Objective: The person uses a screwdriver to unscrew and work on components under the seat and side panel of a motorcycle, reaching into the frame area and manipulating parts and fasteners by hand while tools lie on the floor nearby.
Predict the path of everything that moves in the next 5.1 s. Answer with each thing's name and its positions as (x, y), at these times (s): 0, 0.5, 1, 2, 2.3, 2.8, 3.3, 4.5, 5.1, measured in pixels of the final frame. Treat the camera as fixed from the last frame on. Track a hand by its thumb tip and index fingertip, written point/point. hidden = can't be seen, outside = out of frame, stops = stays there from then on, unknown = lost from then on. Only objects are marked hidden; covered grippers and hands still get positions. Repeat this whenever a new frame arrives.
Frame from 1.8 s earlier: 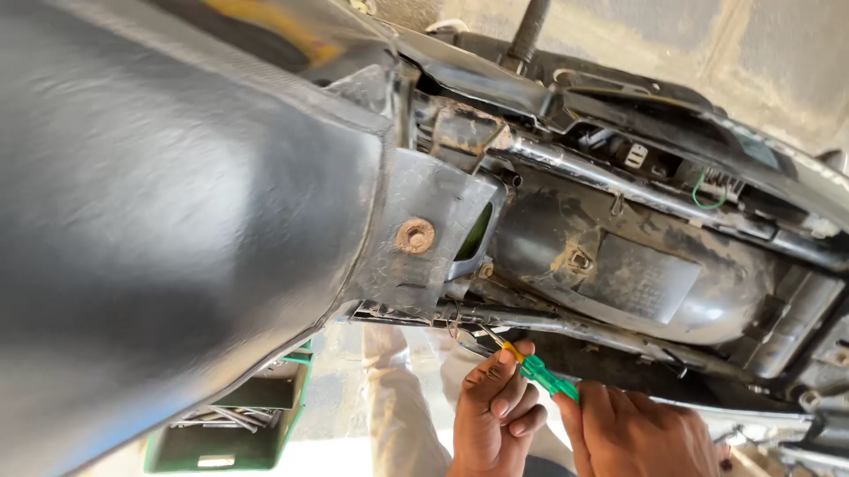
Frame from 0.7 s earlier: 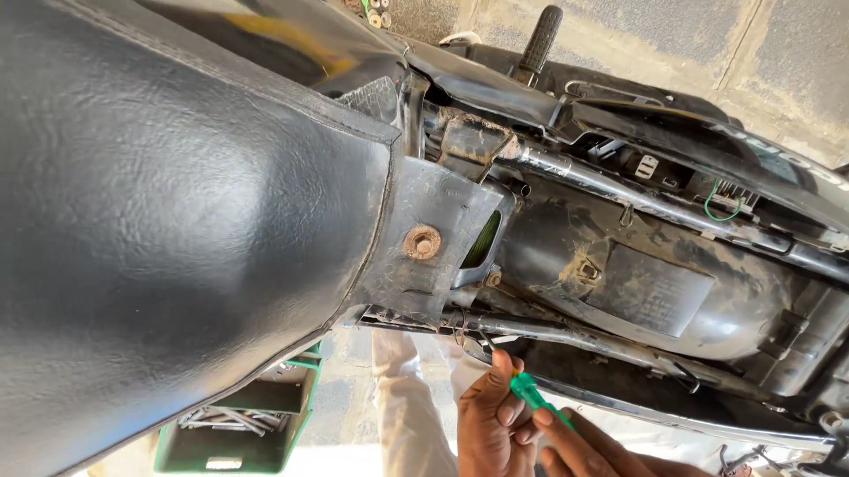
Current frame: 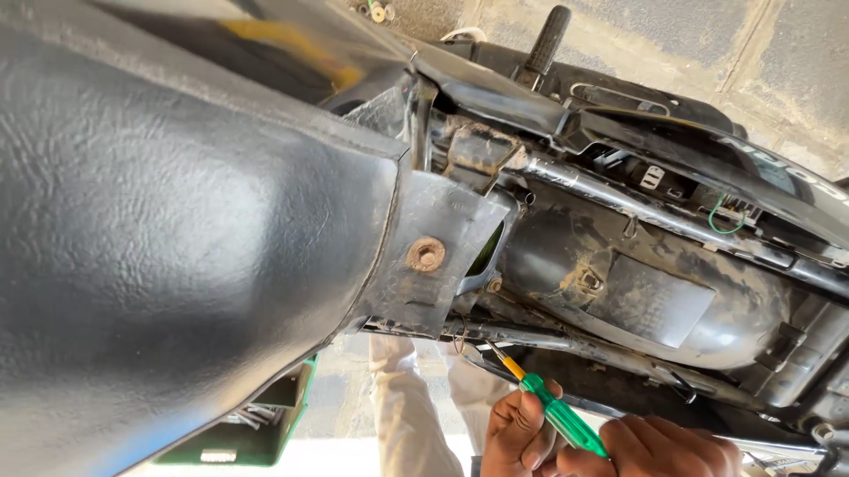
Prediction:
green and yellow screwdriver: (532, 384) (537, 381) (545, 379) (561, 381) (573, 381) (577, 384) (579, 382) (559, 395) (566, 390)
left hand: (526, 397)/(556, 400) (529, 400)/(568, 383) (547, 393)/(565, 421) (558, 378)/(580, 395) (549, 386)/(584, 368) (561, 381)/(589, 387) (577, 396)/(611, 377) (548, 379)/(579, 388) (546, 395)/(581, 377)
right hand: (575, 457)/(613, 459) (570, 439)/(593, 395) (596, 435)/(583, 393) (609, 419)/(593, 377) (590, 416)/(619, 400) (624, 445)/(606, 403) (585, 443)/(617, 421) (580, 458)/(579, 392) (584, 429)/(603, 399)

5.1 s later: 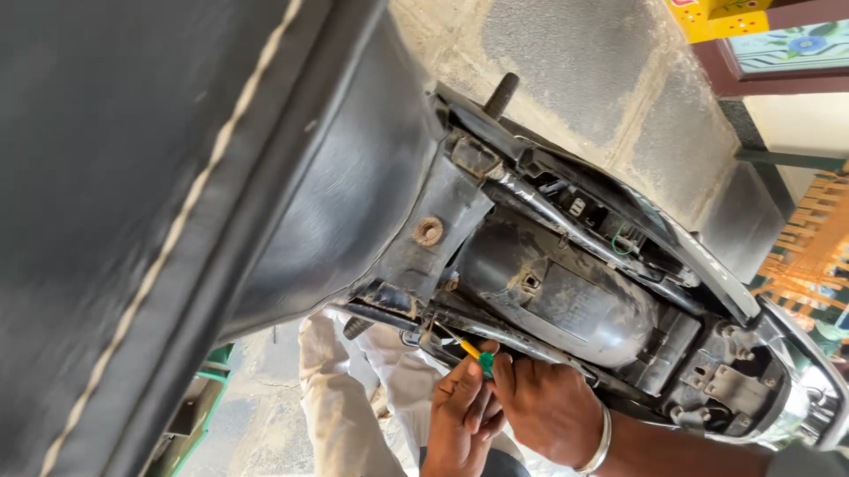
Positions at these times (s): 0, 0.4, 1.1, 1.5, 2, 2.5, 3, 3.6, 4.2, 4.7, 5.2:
green and yellow screwdriver: (486, 360) (483, 366) (483, 362) (480, 356) (479, 354) (490, 368) (476, 363) (469, 372) (460, 370) (458, 370) (445, 364)
left hand: (472, 363)/(497, 352) (465, 357)/(472, 386) (473, 357)/(492, 369) (466, 353)/(473, 383) (468, 363)/(491, 362) (479, 356)/(487, 384) (470, 368)/(495, 365) (452, 374)/(469, 389) (448, 372)/(464, 386) (456, 359)/(452, 392) (444, 359)/(456, 376)
right hand: (497, 389)/(511, 367) (502, 371)/(502, 374) (483, 377)/(491, 388) (483, 399)/(498, 349) (484, 372)/(497, 378) (496, 376)/(507, 366) (478, 380)/(502, 366) (466, 396)/(479, 369) (463, 391)/(478, 370) (475, 368)/(471, 402) (466, 395)/(471, 359)

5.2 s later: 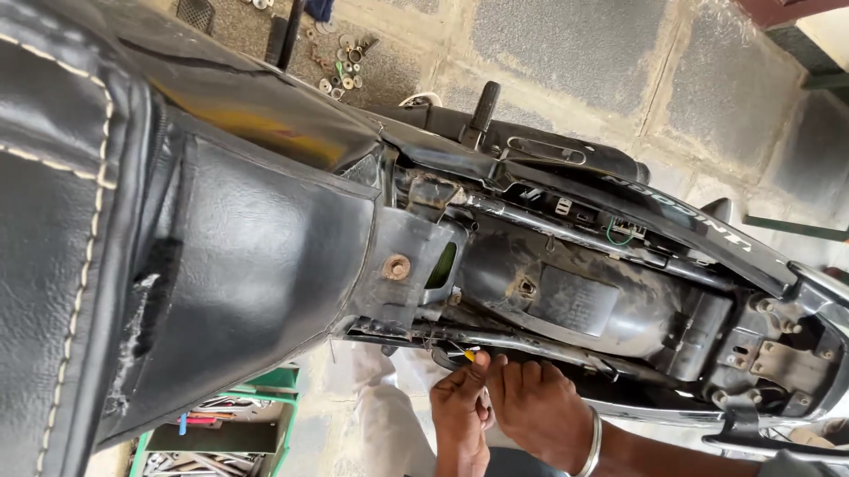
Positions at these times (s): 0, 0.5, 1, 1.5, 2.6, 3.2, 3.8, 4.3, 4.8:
green and yellow screwdriver: (482, 363) (488, 368) (497, 373) (495, 371) (495, 373) (490, 376) (502, 396) (499, 301) (483, 284)
left hand: (481, 356)/(496, 372) (476, 369)/(483, 389) (482, 365)/(511, 366) (480, 362)/(503, 365) (484, 364)/(500, 377) (473, 360)/(481, 378) (479, 381)/(487, 397) (448, 322)/(423, 308) (411, 330)/(405, 333)
right hand: (507, 394)/(507, 356) (507, 398)/(505, 370) (500, 387)/(508, 364) (497, 386)/(502, 363) (501, 387)/(508, 387) (495, 388)/(496, 405) (519, 412)/(535, 410) (503, 313)/(506, 295) (490, 296)/(489, 276)

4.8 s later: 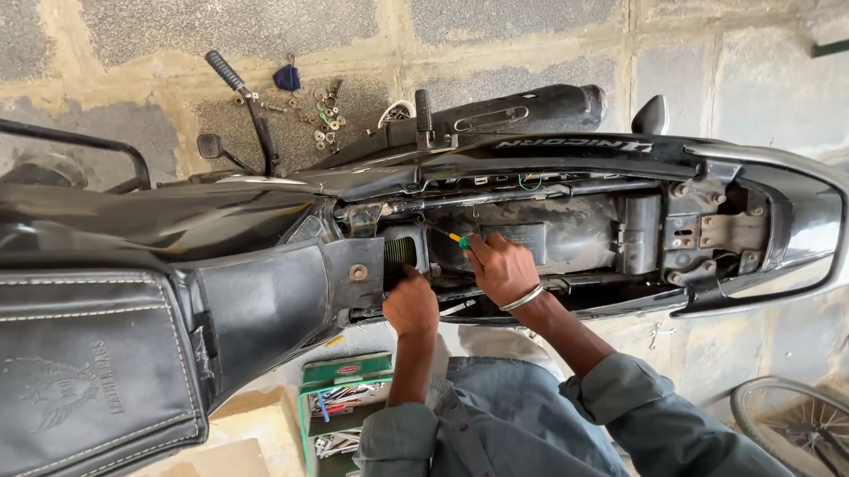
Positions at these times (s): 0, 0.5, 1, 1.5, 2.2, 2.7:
green and yellow screwdriver: (463, 242) (451, 235) (480, 238) (478, 238) (486, 236) (487, 237)
left hand: (414, 277)/(411, 279) (417, 274)/(414, 276) (470, 248)/(480, 254) (465, 237)/(481, 226) (475, 226)/(483, 230) (477, 227)/(484, 232)
right hand: (469, 252)/(470, 236) (466, 256)/(474, 245) (491, 259)/(479, 229) (485, 275)/(468, 232) (489, 262)/(506, 249) (485, 267)/(504, 249)

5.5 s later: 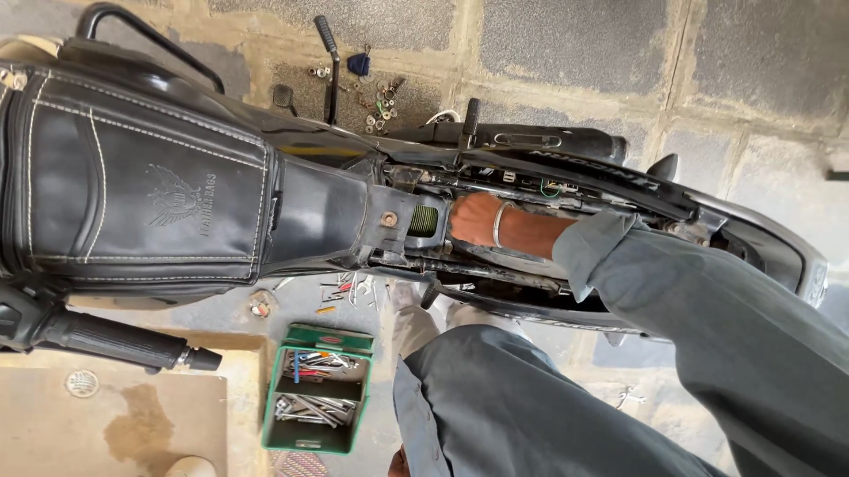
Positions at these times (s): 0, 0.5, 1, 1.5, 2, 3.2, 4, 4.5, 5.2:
green and yellow screwdriver: (454, 203) (474, 194) (479, 192) (480, 170) (472, 173) (486, 293) (468, 391) (479, 410) (469, 386)
right hand: (470, 230)/(474, 228) (488, 221)/(492, 223) (495, 210)/(496, 212) (492, 201)/(499, 192) (476, 191)/(491, 182) (492, 313)/(497, 310) (459, 423)/(459, 411) (470, 445)/(477, 441) (463, 418)/(463, 411)

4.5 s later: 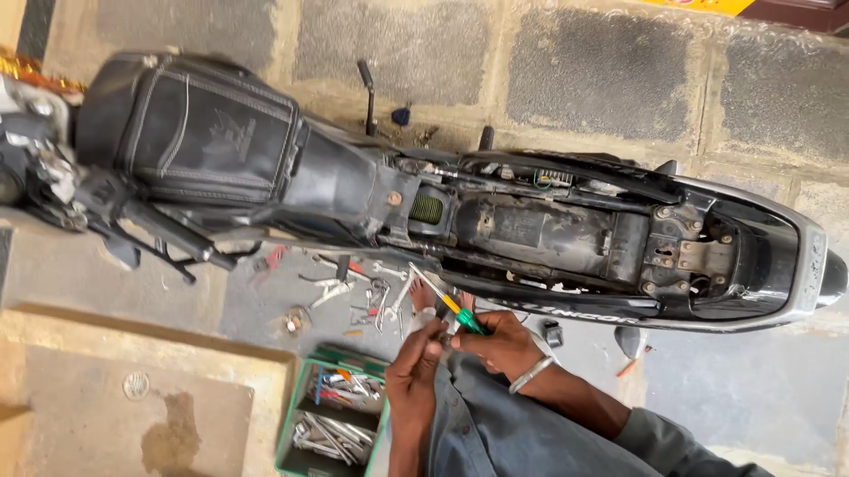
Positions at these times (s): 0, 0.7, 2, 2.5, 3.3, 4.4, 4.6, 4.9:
green and yellow screwdriver: (462, 314) (458, 309) (457, 243) (447, 232) (430, 203) (482, 226) (518, 262) (558, 320)
left hand: (436, 345)/(436, 323) (443, 342)/(440, 322) (391, 243)/(390, 243) (435, 247)/(433, 238) (410, 220)/(390, 210) (416, 233)/(381, 229) (416, 230)/(394, 223) (408, 223)/(393, 212)
right hand: (455, 344)/(463, 346) (453, 337)/(454, 335) (450, 253)/(458, 256) (438, 246)/(438, 241) (424, 213)/(435, 210) (476, 236)/(488, 236) (510, 273)/(524, 275) (545, 327)/(548, 320)

